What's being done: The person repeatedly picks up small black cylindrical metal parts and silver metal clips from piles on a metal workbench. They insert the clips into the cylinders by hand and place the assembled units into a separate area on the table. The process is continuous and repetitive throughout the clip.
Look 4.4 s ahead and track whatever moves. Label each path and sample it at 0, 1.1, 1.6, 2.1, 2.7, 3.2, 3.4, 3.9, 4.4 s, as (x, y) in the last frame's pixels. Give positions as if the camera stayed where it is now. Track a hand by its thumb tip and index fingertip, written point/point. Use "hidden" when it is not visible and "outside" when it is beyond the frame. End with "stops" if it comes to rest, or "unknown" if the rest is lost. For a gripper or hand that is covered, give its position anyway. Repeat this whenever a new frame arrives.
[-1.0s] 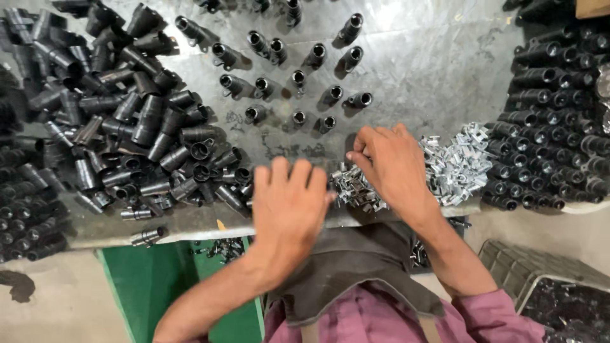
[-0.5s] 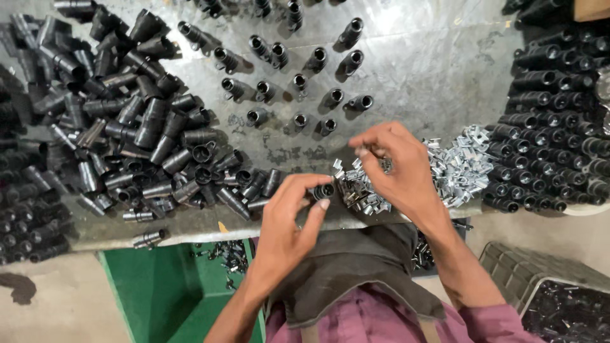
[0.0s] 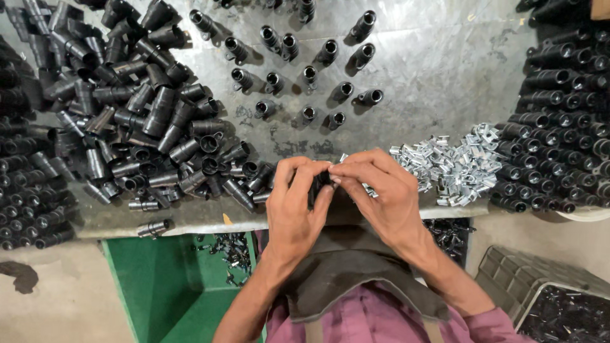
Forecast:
black cylindrical part: (319, 184) (286, 136) stops
black cylindrical part: hidden (312, 187) (314, 187) (316, 186) (335, 181) (330, 178) (335, 183) (358, 117) (386, 39)
silver metal clip: hidden hidden hidden hidden (388, 138) (346, 174) hidden hidden hidden
left hand: (326, 190)/(320, 166) (308, 187)/(307, 160) (320, 197)/(319, 169) (317, 198)/(318, 169) (339, 190)/(336, 167) (341, 185)/(337, 160) (346, 191)/(347, 164) (403, 22)/(418, 4) (326, 201)/(315, 187)
right hand: (342, 181)/(338, 167) (352, 163)/(351, 144) outside outside (378, 147)/(384, 134) (359, 178)/(355, 165) (359, 186)/(356, 172) (361, 156)/(354, 145) (375, 156)/(359, 149)

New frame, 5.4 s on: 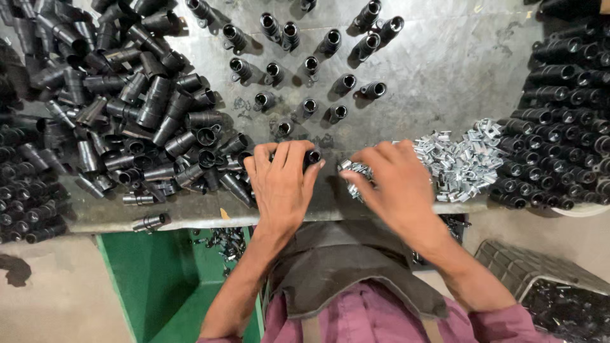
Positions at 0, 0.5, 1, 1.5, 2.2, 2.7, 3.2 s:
black cylindrical part: hidden hidden (311, 193) (305, 216) (254, 127) stops
black cylindrical part: hidden hidden hidden hidden (246, 158) (340, 195) (311, 204)
silver metal clip: hidden (360, 158) (327, 192) hidden hidden hidden hidden
left hand: (322, 167)/(310, 145) (289, 180)/(279, 155) (318, 201)/(322, 176) (322, 223)/(317, 199) (257, 167)/(245, 146) (339, 208)/(340, 182) (324, 215)/(321, 192)
right hand: (345, 175)/(357, 160) (360, 165)/(360, 152) (342, 196)/(335, 185) (336, 229)/(324, 208) (348, 167)/(346, 152) (369, 165)/(360, 152) (337, 211)/(327, 199)

